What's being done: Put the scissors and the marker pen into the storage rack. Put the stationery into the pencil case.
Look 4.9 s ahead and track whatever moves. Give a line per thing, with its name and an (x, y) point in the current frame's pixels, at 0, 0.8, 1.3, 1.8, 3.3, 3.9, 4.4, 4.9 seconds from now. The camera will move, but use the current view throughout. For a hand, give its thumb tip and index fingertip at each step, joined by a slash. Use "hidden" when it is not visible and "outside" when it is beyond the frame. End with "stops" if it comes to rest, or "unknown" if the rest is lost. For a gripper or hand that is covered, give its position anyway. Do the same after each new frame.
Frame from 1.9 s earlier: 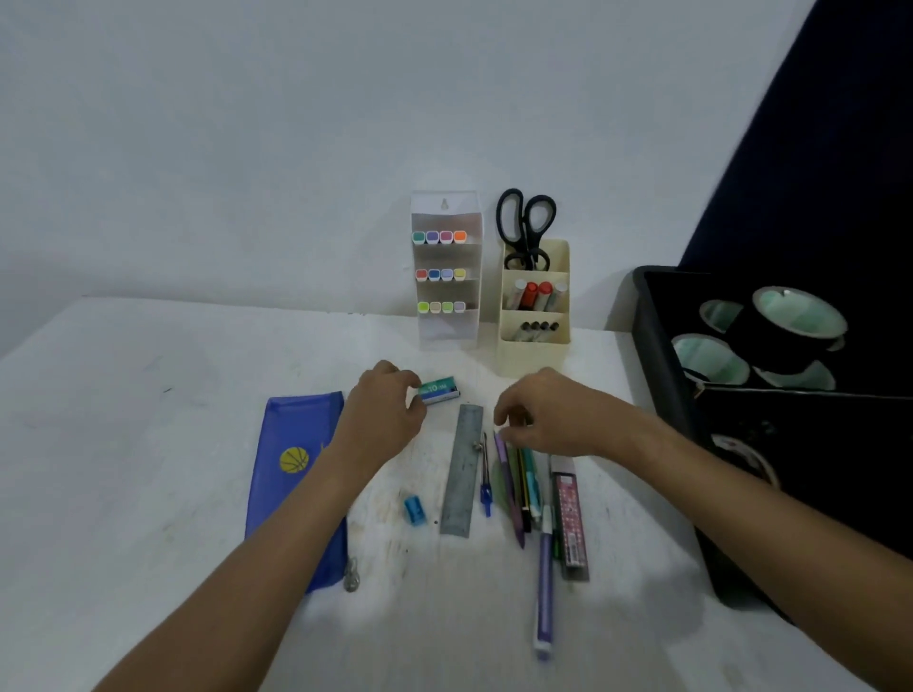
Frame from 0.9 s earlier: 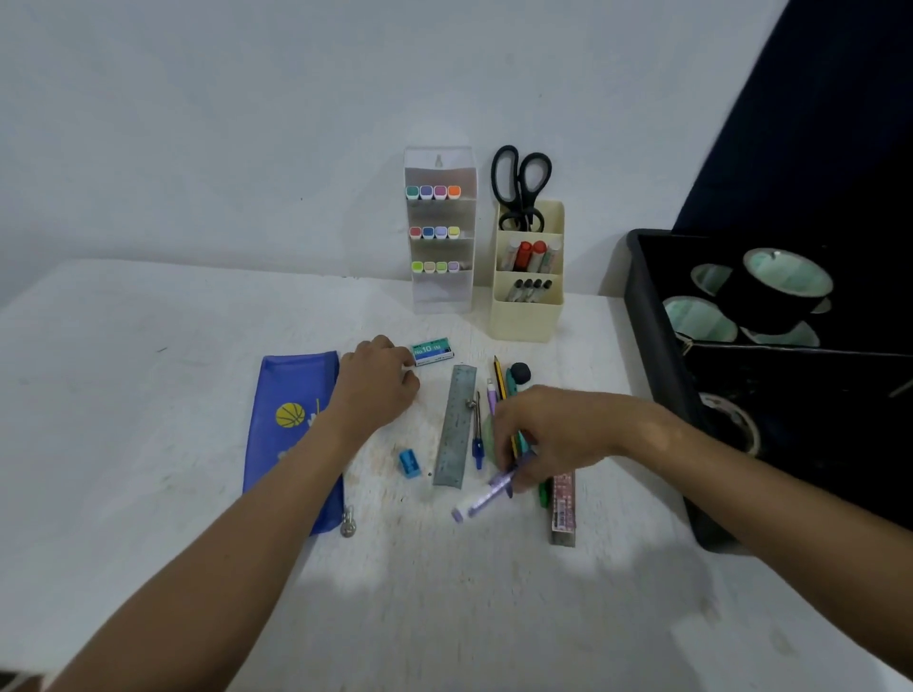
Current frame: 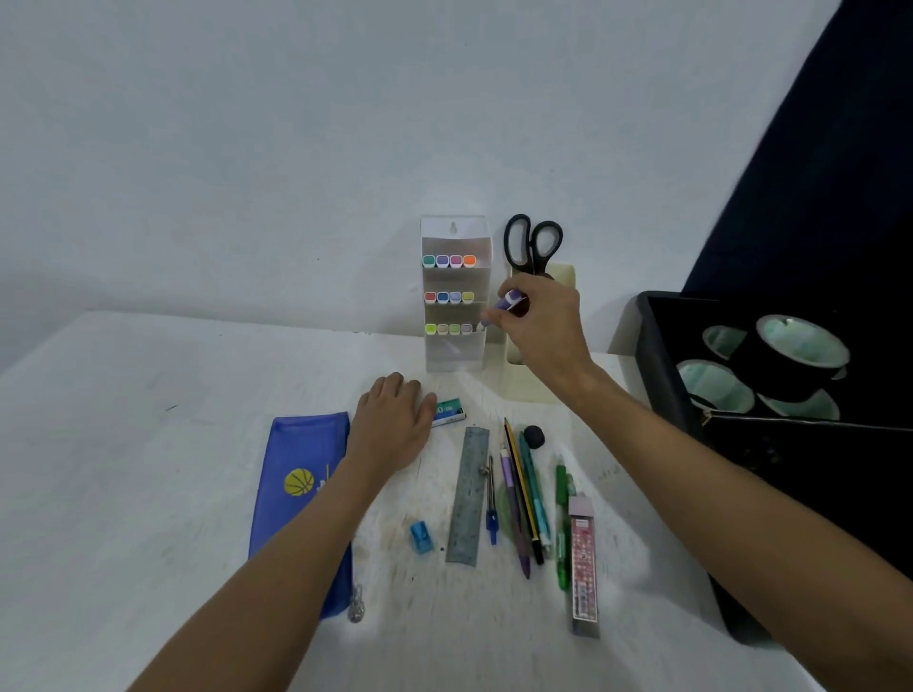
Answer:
purple marker pen: (502, 307) (482, 329) stops
blue mesh pencil case: (300, 511) (300, 511) (300, 511) (300, 511) (401, 440) (633, 475) (657, 455) (644, 461)
left hand: (426, 399)/(412, 406) (426, 396)/(415, 404) (427, 394)/(416, 405) (407, 366)/(401, 394) (385, 365)/(409, 386) (635, 411)/(613, 434) (570, 421)/(553, 413) (602, 537)/(572, 528)
right hand: (485, 312)/(498, 306) (479, 327)/(485, 313) (483, 324)/(485, 320) (473, 330)/(479, 317) (377, 409)/(389, 364) (636, 431)/(613, 414) (678, 432)/(668, 430) (661, 427)/(645, 419)

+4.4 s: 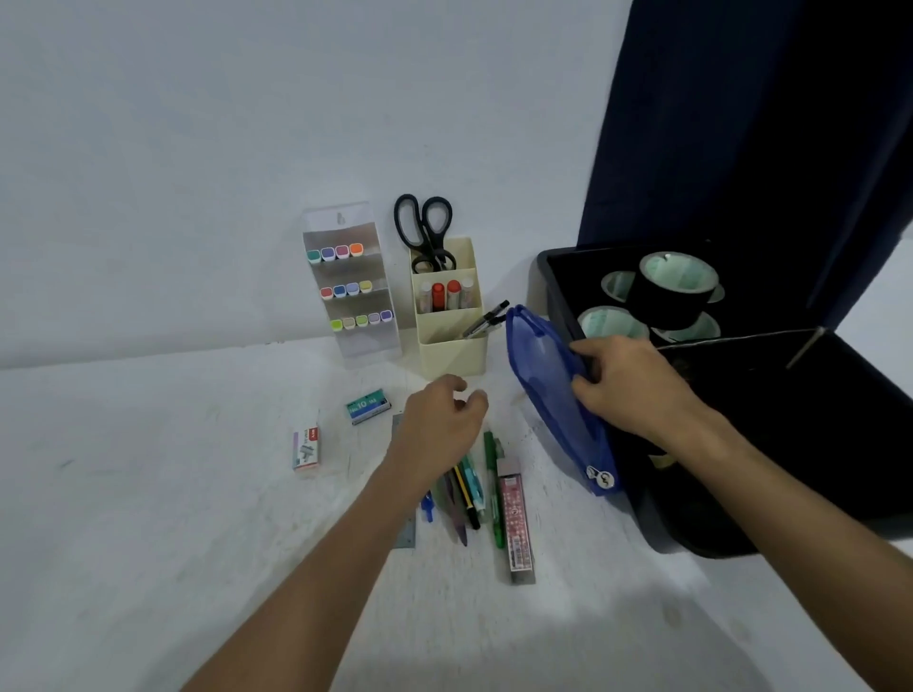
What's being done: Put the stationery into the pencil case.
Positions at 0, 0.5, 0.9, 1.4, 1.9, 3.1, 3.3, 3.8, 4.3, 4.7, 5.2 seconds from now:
blue mesh pencil case: (561, 402) (554, 410) (556, 417) (560, 427) (552, 421) (550, 422) (556, 424) (557, 423) (547, 419) stops
pink pencil lead case: (515, 521) (511, 524) (504, 409) (557, 418) (553, 425) stops
metal ruler: (404, 482) (404, 482) (404, 482) (404, 482) (404, 482) (451, 405) (512, 385) hidden hidden hidden hidden
purple pen: (455, 502) (455, 502) (455, 502) (455, 502) (455, 502) (455, 502) (455, 502) (455, 502) (455, 502) (455, 502) (450, 481)
left hand: (481, 387)/(468, 383) (530, 489)/(499, 488) (491, 371)/(494, 391) (532, 377)/(534, 400) (458, 387)/(452, 390) (437, 345)/(439, 371) (480, 341)/(488, 361) (526, 375)/(528, 393) (463, 419)/(455, 428) (435, 432)/(427, 435) (446, 435)/(432, 428)
right hand: (578, 377)/(568, 377) (565, 375)/(552, 371) (553, 370)/(555, 371) (560, 370)/(566, 383) (560, 365)/(553, 352) (559, 365)/(553, 356) (560, 364)/(553, 357) (561, 364)/(555, 357) (560, 361)/(557, 358) (557, 365)/(549, 350) (558, 363)/(554, 356)

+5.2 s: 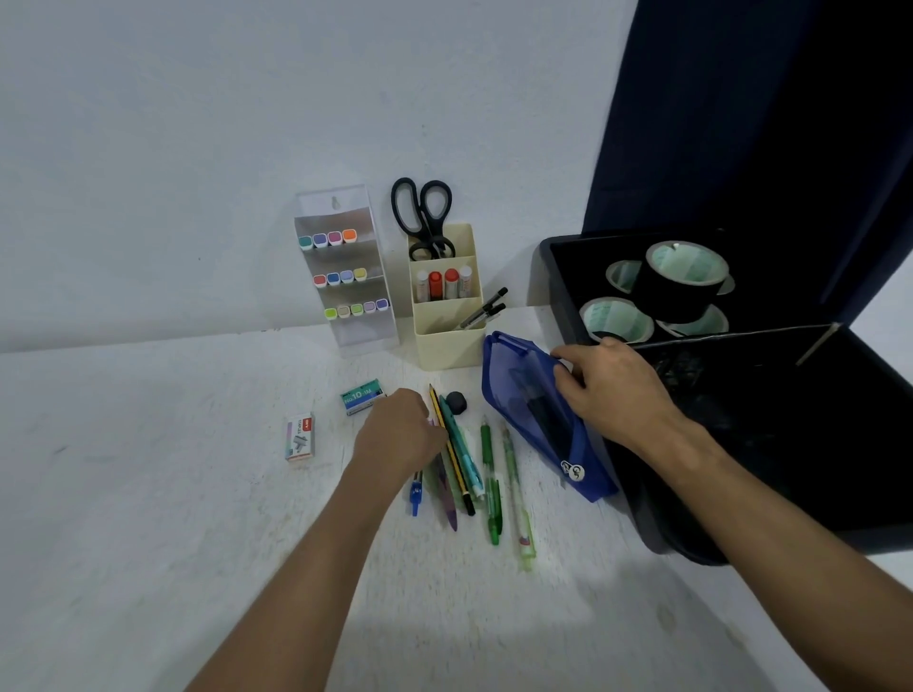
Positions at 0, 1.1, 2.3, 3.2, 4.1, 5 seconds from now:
purple pen: (441, 478) (452, 436) (550, 379) stops
teal pen: (462, 448) (462, 448) (462, 448) (470, 442) (553, 396) (545, 409)
yellow and black pencil: (452, 449) (452, 449) (452, 449) (452, 449) (452, 449) (474, 461)
left hand: (441, 428)/(426, 420) (451, 395)/(443, 410) (503, 373)/(514, 382) (476, 424)/(464, 437) (536, 374)/(547, 383) (480, 437)/(467, 439)

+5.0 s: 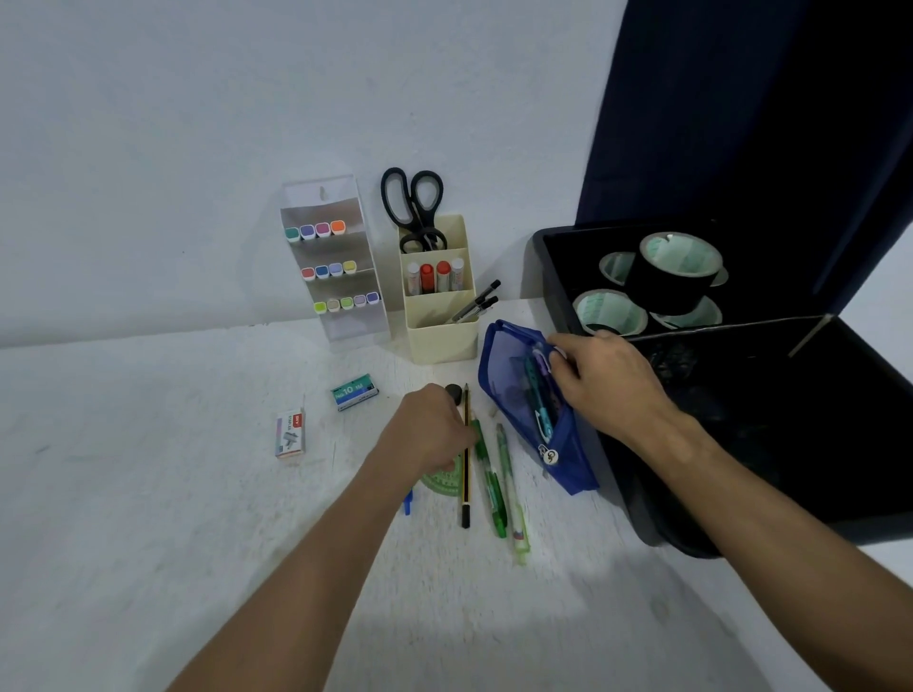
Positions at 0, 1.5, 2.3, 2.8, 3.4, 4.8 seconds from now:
yellow and black pencil: (466, 457) (547, 388) stops
dark green pen: (489, 478) (489, 478) (489, 478) (478, 482) (507, 393) (544, 390)
left hand: (474, 432)/(460, 434) (537, 364)/(543, 377) (477, 427)/(471, 425) (488, 446)/(472, 442) (507, 355)/(508, 372) (525, 452)/(495, 462)

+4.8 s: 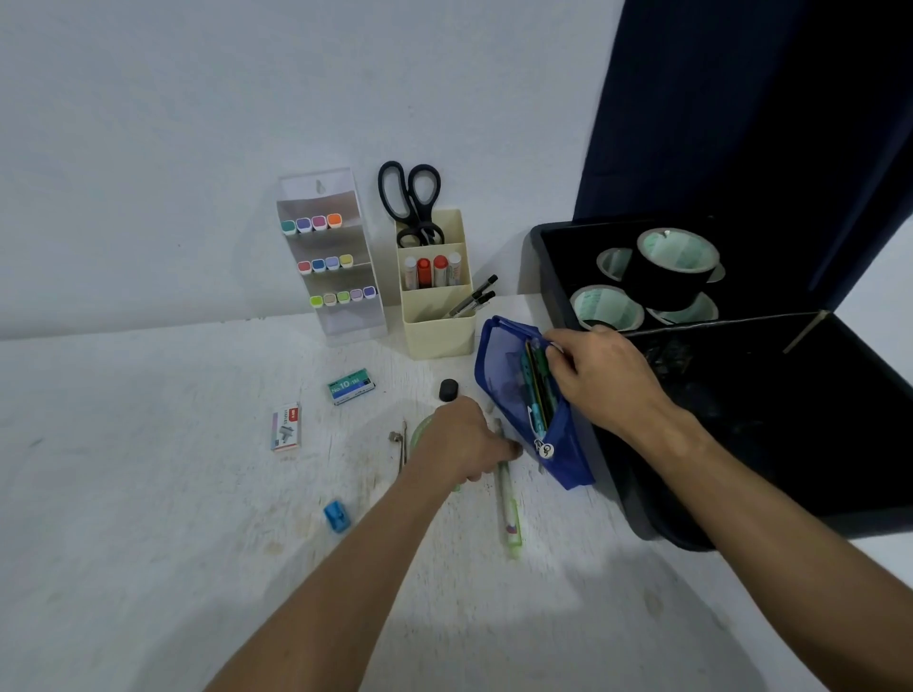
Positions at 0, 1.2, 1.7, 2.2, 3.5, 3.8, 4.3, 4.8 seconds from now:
light green pen: (508, 488) (523, 375) (511, 412) stops
drawing compass with blue pencil: (401, 449) (401, 449) (401, 449) (390, 480) (525, 409) stops
left hand: (521, 447)/(491, 457) (518, 335)/(512, 362) (447, 369)/(460, 357) (412, 437)/(388, 443) (515, 373)/(516, 374) (488, 384)/(495, 391) (374, 432)/(368, 413) (363, 508)/(335, 506)
right hand: (551, 339)/(547, 342) (550, 339)/(548, 342) (549, 351)/(555, 356) (532, 356)/(528, 346) (539, 350)/(528, 342) (533, 354)/(527, 346) (525, 359)/(526, 354) (527, 360)/(526, 361)

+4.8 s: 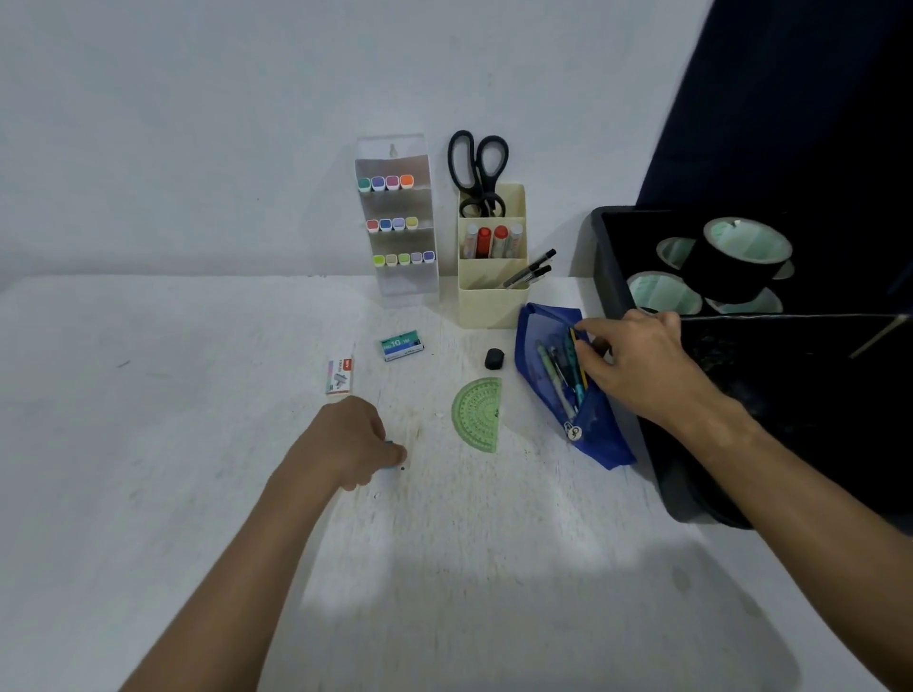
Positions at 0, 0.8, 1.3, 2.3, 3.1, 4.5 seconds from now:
blue pencil sharpener: (382, 457) (499, 370) (557, 326) (557, 326) (557, 326) hidden
green protractor: (478, 414) (478, 414) (478, 414) (478, 414) (485, 411) (573, 366)
left hand: (407, 454)/(380, 449) (532, 326)/(534, 320) (503, 361)/(489, 356) (561, 385)/(569, 368) (509, 398)/(471, 382) (553, 344)/(555, 356)
right hand: (580, 332)/(578, 334) (595, 324)/(589, 333) (585, 327)/(581, 333) (588, 327)/(583, 333) (581, 330)/(577, 322) (594, 325)/(577, 308)

